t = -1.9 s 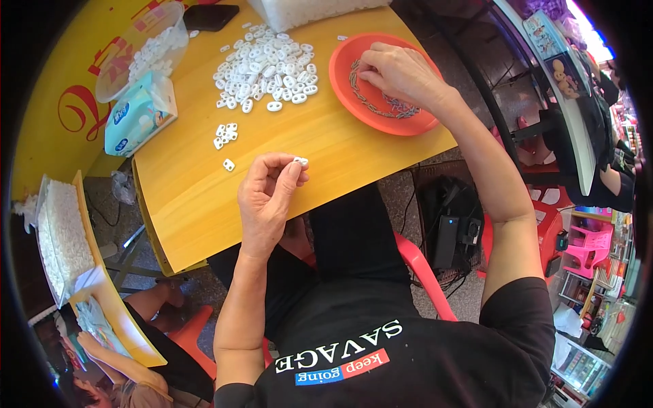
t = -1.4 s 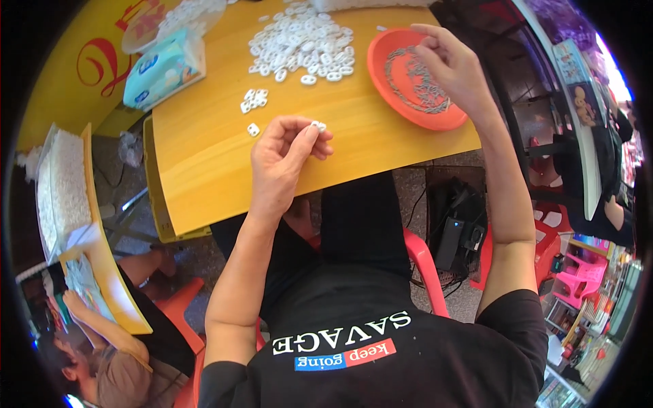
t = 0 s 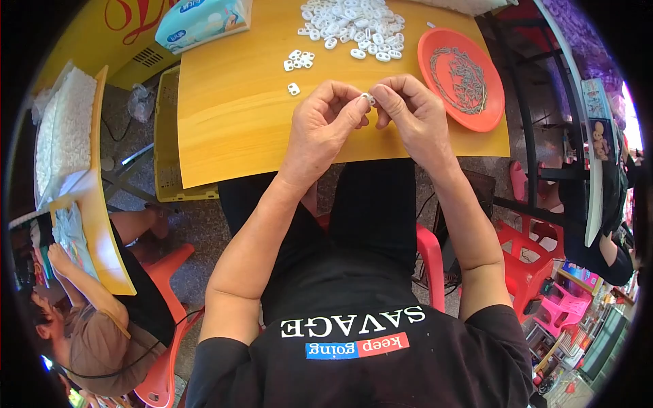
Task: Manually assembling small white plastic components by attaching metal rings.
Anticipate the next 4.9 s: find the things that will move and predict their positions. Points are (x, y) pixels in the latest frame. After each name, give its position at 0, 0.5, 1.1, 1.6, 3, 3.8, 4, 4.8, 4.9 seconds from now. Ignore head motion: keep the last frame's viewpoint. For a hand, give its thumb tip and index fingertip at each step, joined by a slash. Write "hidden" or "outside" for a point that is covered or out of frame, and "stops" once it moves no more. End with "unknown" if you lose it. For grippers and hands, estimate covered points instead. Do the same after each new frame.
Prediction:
white two-hole plastic insert: (367, 99) (368, 98) (363, 95) (363, 90) (344, 103) (347, 93) stops
white oval plastic shell: (357, 53) (357, 53) (357, 53) (357, 53) (357, 53) (363, 77) (366, 83) stops
small metal spring: (372, 100) (372, 100) (369, 96) (367, 93) (352, 100) (355, 91) (357, 91) hidden hidden
left hand: (364, 102)/(364, 98) (365, 100)/(362, 101) (362, 97)/(362, 100) (363, 94)/(364, 93) (343, 106)/(343, 106) (347, 96)/(346, 97) (350, 95)/(349, 95) stops
right hand: (377, 89)/(374, 92) (377, 87)/(370, 92) (368, 92)/(373, 98) (374, 84)/(370, 89) (379, 56)/(379, 51) (373, 73)/(361, 69) (378, 79)/(364, 74) stops

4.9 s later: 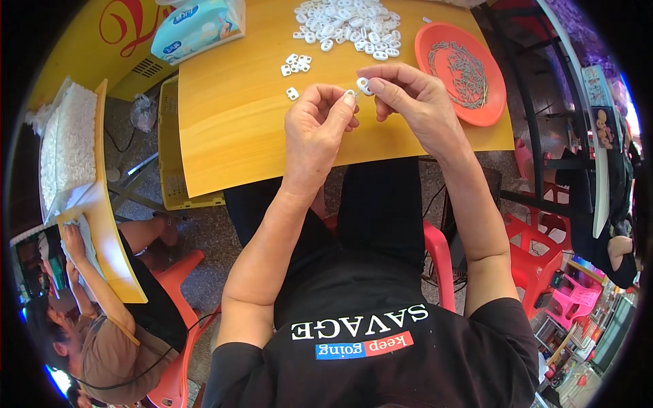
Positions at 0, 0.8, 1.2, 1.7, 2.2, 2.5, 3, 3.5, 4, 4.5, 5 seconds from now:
white two-hole plastic insert: (350, 95) (344, 91) (352, 105) (327, 136) (162, 127) hidden hidden hidden hidden hidden hidden
white oval plastic shell: (364, 86) (349, 88) (355, 98) (327, 132) (161, 127) hidden hidden hidden hidden hidden hidden
white two-hole plastic insert: (293, 94) (293, 94) (293, 94) (293, 94) (293, 94) (293, 94) (292, 92) (331, 94) (376, 100) (380, 106) (381, 107)
left hand: (352, 96)/(351, 98) (345, 95)/(345, 98) (352, 108)/(352, 87) (339, 138)/(354, 119) (178, 123)/(170, 105) (164, 134)/(148, 121) (269, 113)/(265, 91) (298, 104)/(300, 92) (365, 106)/(366, 103) (364, 112)/(366, 108) (364, 113)/(366, 107)
right hand: (374, 84)/(361, 74) (357, 90)/(350, 81) (368, 95)/(357, 67) (344, 130)/(330, 78) (365, 62)/(359, 50) (376, 49)/(377, 44) (300, 92)/(302, 84) (322, 91)/(319, 81) (410, 94)/(409, 86) (467, 93)/(468, 89) (451, 95)/(453, 91)

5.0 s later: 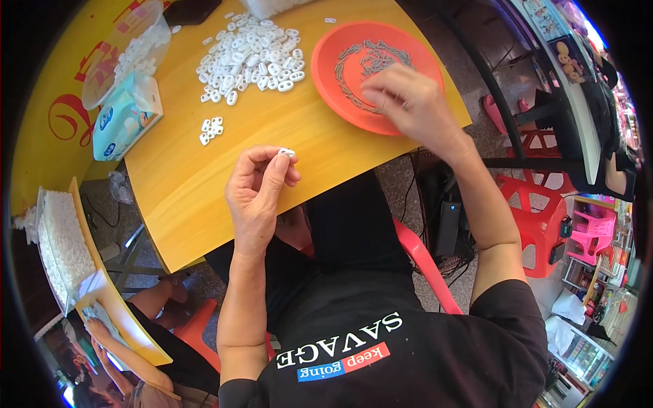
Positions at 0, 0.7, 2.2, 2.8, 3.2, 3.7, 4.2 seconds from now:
white two-hole plastic insert: (287, 152) (288, 152) (281, 150) (278, 151) (274, 153) (270, 155) (264, 150)
left hand: (281, 159)/(282, 150) (283, 160)/(285, 151) (278, 153)/(282, 149) (279, 152)/(283, 148) (277, 152)/(280, 146) (275, 154)/(281, 152) (263, 148)/(270, 142)
right hand: (373, 96)/(375, 90) (357, 84)/(358, 77) (362, 82)/(364, 75) (326, 92)/(311, 80) (293, 131)/(291, 132) (289, 145)/(288, 141) (283, 148)/(284, 143)

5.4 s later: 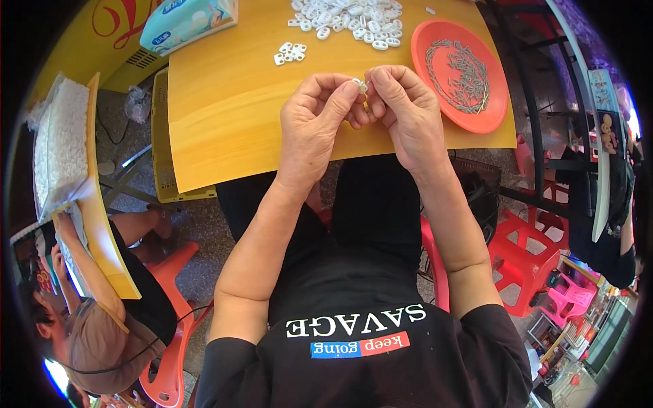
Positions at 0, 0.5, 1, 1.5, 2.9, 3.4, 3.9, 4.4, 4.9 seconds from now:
white two-hole plastic insert: (360, 86) (362, 87) (361, 86) (356, 85) (339, 99) (320, 100) (317, 107) (329, 106) (311, 88)
small metal spring: (365, 83) (368, 89) (367, 94) hidden (346, 99) (329, 103) (324, 110) (322, 99) (321, 88)
left hand: (351, 84)/(354, 85) (357, 87)/(357, 89) (358, 88)/(357, 90) (355, 89)/(354, 90) (337, 102)/(335, 99) (319, 102)/(320, 104) (316, 112)/(316, 112) (327, 110)/(327, 112) (311, 92)/(312, 90)
right hand: (383, 75)/(371, 76) (379, 77)/(369, 80) (374, 77)/(368, 78) (366, 80)/(364, 83) (354, 102)/(359, 99) (345, 106)/(344, 100) (335, 112)/(342, 107) (340, 109)/(347, 106) (341, 24)/(327, 23)

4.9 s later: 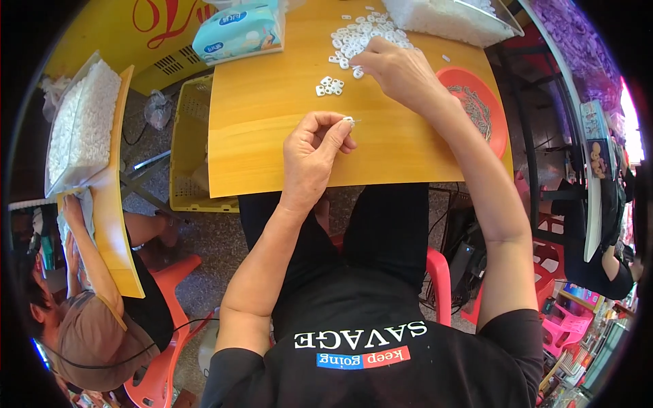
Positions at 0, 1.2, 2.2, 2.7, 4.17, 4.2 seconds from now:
left hand: (348, 124)/(347, 122) (342, 120)/(342, 119) (345, 120)/(346, 120) (347, 132)/(348, 124) (194, 125)/(181, 106) (194, 125)/(180, 107)
right hand: (374, 67)/(362, 64) (371, 116)/(359, 111) (361, 116)/(356, 111) (367, 122)/(356, 114) (399, 68)/(396, 63) (397, 68)/(394, 63)

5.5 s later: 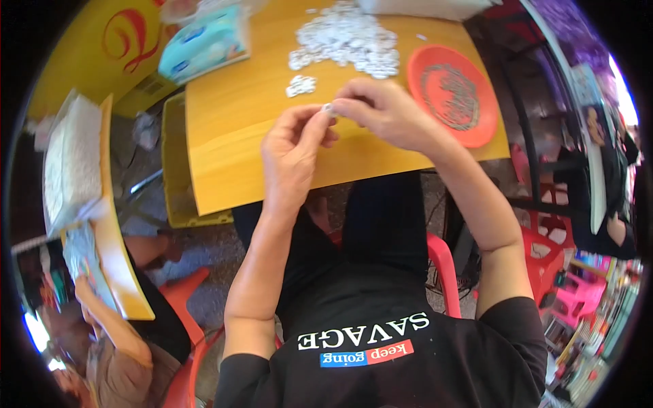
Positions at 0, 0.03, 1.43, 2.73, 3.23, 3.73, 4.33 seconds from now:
white two-hole plastic insert: (329, 108) (327, 111) (333, 127) (329, 120) (329, 120) (423, 73) (463, 83)
small metal spring: hidden hidden hidden (346, 114) (339, 115) (427, 75) (466, 75)
left hand: (322, 112)/(326, 106) (321, 115)/(324, 110) (328, 130)/(328, 125) (326, 123)/(327, 119) (324, 123)/(326, 117) (421, 75)/(418, 74) (461, 84)/(460, 81)
right hand: (338, 103)/(342, 108) (335, 107)/(339, 109) (446, 98)/(449, 91) (363, 103)/(343, 106) (352, 112)/(340, 106) (433, 77)/(426, 61) (477, 77)/(467, 68)

